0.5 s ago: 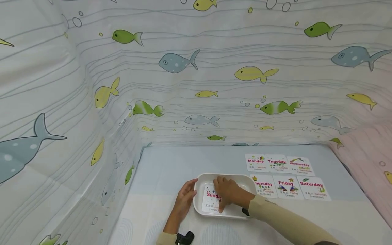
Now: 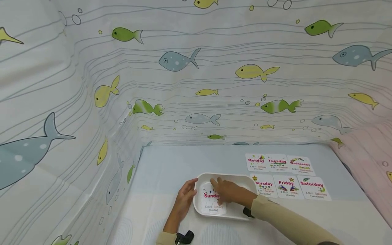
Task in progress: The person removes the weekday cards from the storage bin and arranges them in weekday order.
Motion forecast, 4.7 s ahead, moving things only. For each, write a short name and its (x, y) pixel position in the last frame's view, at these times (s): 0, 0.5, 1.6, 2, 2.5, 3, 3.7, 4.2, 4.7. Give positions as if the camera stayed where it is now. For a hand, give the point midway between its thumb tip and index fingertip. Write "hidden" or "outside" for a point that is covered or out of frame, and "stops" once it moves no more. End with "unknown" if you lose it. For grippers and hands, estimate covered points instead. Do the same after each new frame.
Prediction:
Sunday flashcard: (214, 199) (219, 195) (243, 181) (261, 181) (277, 195) (275, 206) (274, 215) stops
right hand: (211, 196) (215, 182) (244, 175) (263, 174) (279, 188) (276, 200) (274, 208) (273, 213) (273, 216)

